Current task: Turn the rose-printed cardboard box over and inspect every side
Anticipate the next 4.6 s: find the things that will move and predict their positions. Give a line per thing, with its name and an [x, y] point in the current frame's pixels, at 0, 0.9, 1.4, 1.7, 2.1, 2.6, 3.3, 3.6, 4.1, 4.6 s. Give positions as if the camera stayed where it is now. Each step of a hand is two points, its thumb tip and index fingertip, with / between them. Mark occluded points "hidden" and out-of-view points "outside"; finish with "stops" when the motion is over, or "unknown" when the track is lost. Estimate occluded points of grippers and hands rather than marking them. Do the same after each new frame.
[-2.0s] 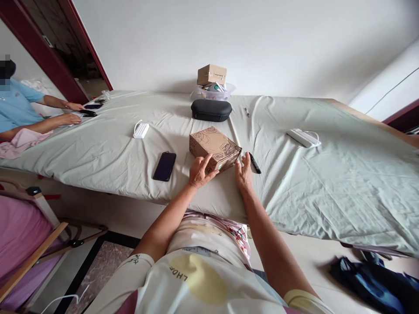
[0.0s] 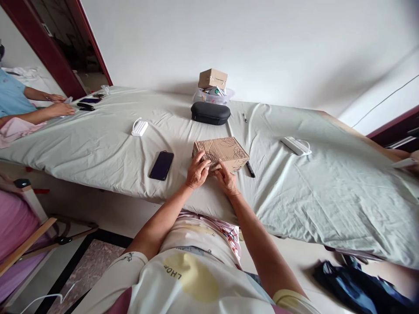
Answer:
left hand: [207, 166]/[210, 161] [199, 163]/[201, 155] [197, 166]/[195, 160] [197, 165]/[195, 157] [193, 159]/[192, 152] [197, 160]/[192, 150] [196, 157]/[191, 148] [199, 158]/[189, 147] [216, 173]/[212, 158] [211, 168]/[211, 157]
right hand: [216, 171]/[217, 159] [235, 164]/[238, 161] [229, 171]/[231, 168] [230, 170]/[232, 167] [252, 165]/[250, 160] [227, 166]/[234, 158] [236, 164]/[238, 160] [229, 168]/[230, 164] [215, 174]/[211, 165] [240, 164]/[240, 159]

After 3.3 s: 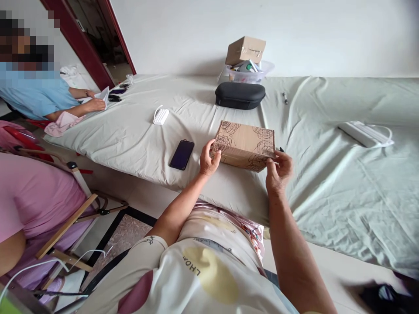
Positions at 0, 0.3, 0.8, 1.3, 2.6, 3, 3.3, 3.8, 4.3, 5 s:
rose-printed cardboard box: [244, 146] [241, 146] [242, 141] [245, 143] [241, 136] [243, 136] [256, 140] [255, 140] [238, 135] [243, 132]
left hand: [220, 148]/[215, 138] [223, 148]/[212, 136] [243, 166]/[239, 149] [237, 161]/[237, 148] [228, 155]/[226, 140] [234, 158]/[236, 143] [244, 158]/[253, 147] [243, 157]/[251, 147] [229, 148]/[223, 139] [245, 147]/[227, 134]
right hand: [269, 157]/[273, 152] [260, 161]/[261, 156] [241, 167]/[237, 157] [275, 157]/[275, 152] [264, 156]/[265, 161] [263, 157]/[262, 166] [272, 157]/[265, 167] [273, 155]/[266, 163] [250, 158]/[252, 159] [242, 163]/[243, 167]

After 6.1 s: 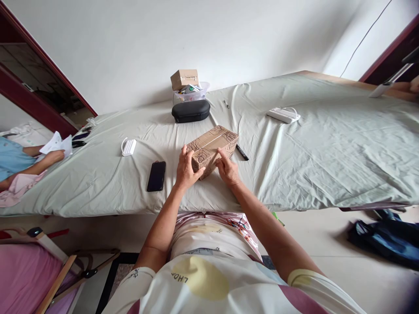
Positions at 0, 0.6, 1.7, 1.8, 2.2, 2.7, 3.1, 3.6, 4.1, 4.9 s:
rose-printed cardboard box: [211, 149] [212, 151] [200, 144] [201, 144] [203, 150] [203, 149] [201, 147] [202, 150] [201, 147] [191, 149]
left hand: [202, 167]/[194, 151] [201, 168]/[191, 152] [190, 158]/[181, 153] [188, 159]/[179, 152] [184, 160]/[182, 158] [189, 167]/[184, 164] [183, 162]/[179, 157] [182, 157]/[181, 153] [209, 159]/[208, 150] [205, 164]/[190, 152]
right hand: [216, 160]/[215, 149] [226, 152]/[235, 141] [224, 153]/[227, 149] [226, 152]/[229, 148] [227, 152]/[226, 149] [218, 165]/[222, 161] [222, 157]/[224, 149] [228, 150]/[226, 148] [212, 150]/[209, 150] [201, 170]/[208, 172]

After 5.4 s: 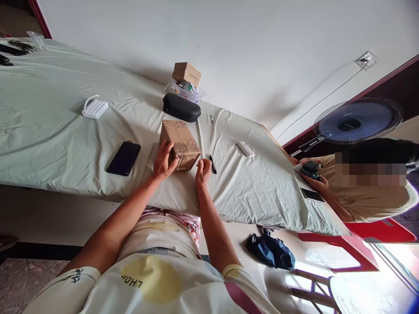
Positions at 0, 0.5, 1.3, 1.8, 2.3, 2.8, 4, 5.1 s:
rose-printed cardboard box: [180, 145] [182, 142] [179, 142] [187, 143] [189, 145] [186, 148] [180, 146] [184, 145]
left hand: [177, 158]/[172, 142] [170, 152]/[170, 144] [158, 147]/[159, 148] [182, 160]/[167, 140] [173, 155]/[168, 138] unknown
right hand: [201, 160]/[199, 162] [188, 162]/[189, 161] [182, 166]/[185, 166] [178, 166]/[178, 165] [199, 159]/[200, 158] [210, 158]/[206, 161] [196, 161]/[198, 161] [191, 159]/[197, 160]

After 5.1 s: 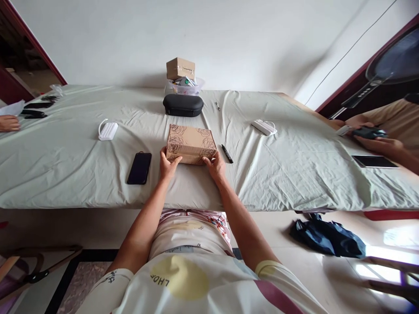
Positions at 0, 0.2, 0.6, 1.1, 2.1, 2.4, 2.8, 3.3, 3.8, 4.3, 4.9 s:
rose-printed cardboard box: [191, 144] [189, 144] [179, 137] [189, 134] [185, 135] [183, 135] [183, 135] [187, 135] [195, 136] [197, 138] [192, 149]
left hand: [181, 156]/[167, 145] [177, 152]/[157, 144] [193, 162]/[190, 152] [189, 158]/[186, 155] [190, 159]/[177, 142] [187, 157]/[179, 147] [186, 158]/[179, 146] [185, 157]/[176, 144] [181, 156]/[175, 145] [181, 157]/[179, 146] [173, 154]/[170, 146]
right hand: [201, 156]/[208, 155] [201, 156]/[208, 158] [195, 159]/[195, 166] [199, 157]/[203, 157] [194, 161]/[189, 168] [194, 160]/[187, 169] [194, 160]/[192, 167] [195, 159]/[201, 161] [195, 158]/[198, 162] [217, 151]/[224, 142] [219, 151]/[217, 148]

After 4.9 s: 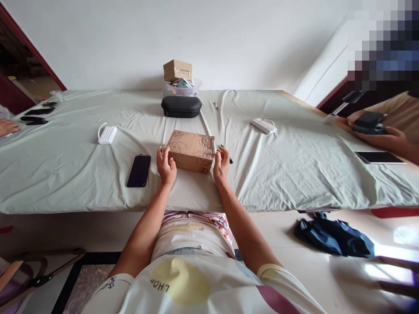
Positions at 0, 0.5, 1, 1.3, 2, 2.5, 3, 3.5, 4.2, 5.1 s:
rose-printed cardboard box: [191, 151] [187, 147] [189, 147] [192, 146] [192, 141] [187, 140] [192, 139] [196, 141] [187, 146] [185, 147]
left hand: [172, 156]/[169, 148] [193, 166]/[186, 154] [186, 163]/[185, 154] [180, 160]/[181, 150] [175, 154]/[179, 153] [174, 155]/[172, 151] [195, 165]/[174, 147] [187, 159]/[174, 145] [168, 154]/[163, 145] [191, 165]/[183, 152]
right hand: [218, 152]/[216, 149] [195, 164]/[192, 158] [214, 152]/[211, 153] [217, 153]/[208, 149] [195, 165]/[203, 146] [193, 165]/[192, 153] [191, 165]/[189, 159] [207, 156]/[209, 151] [208, 157]/[210, 153] [198, 163]/[194, 155]

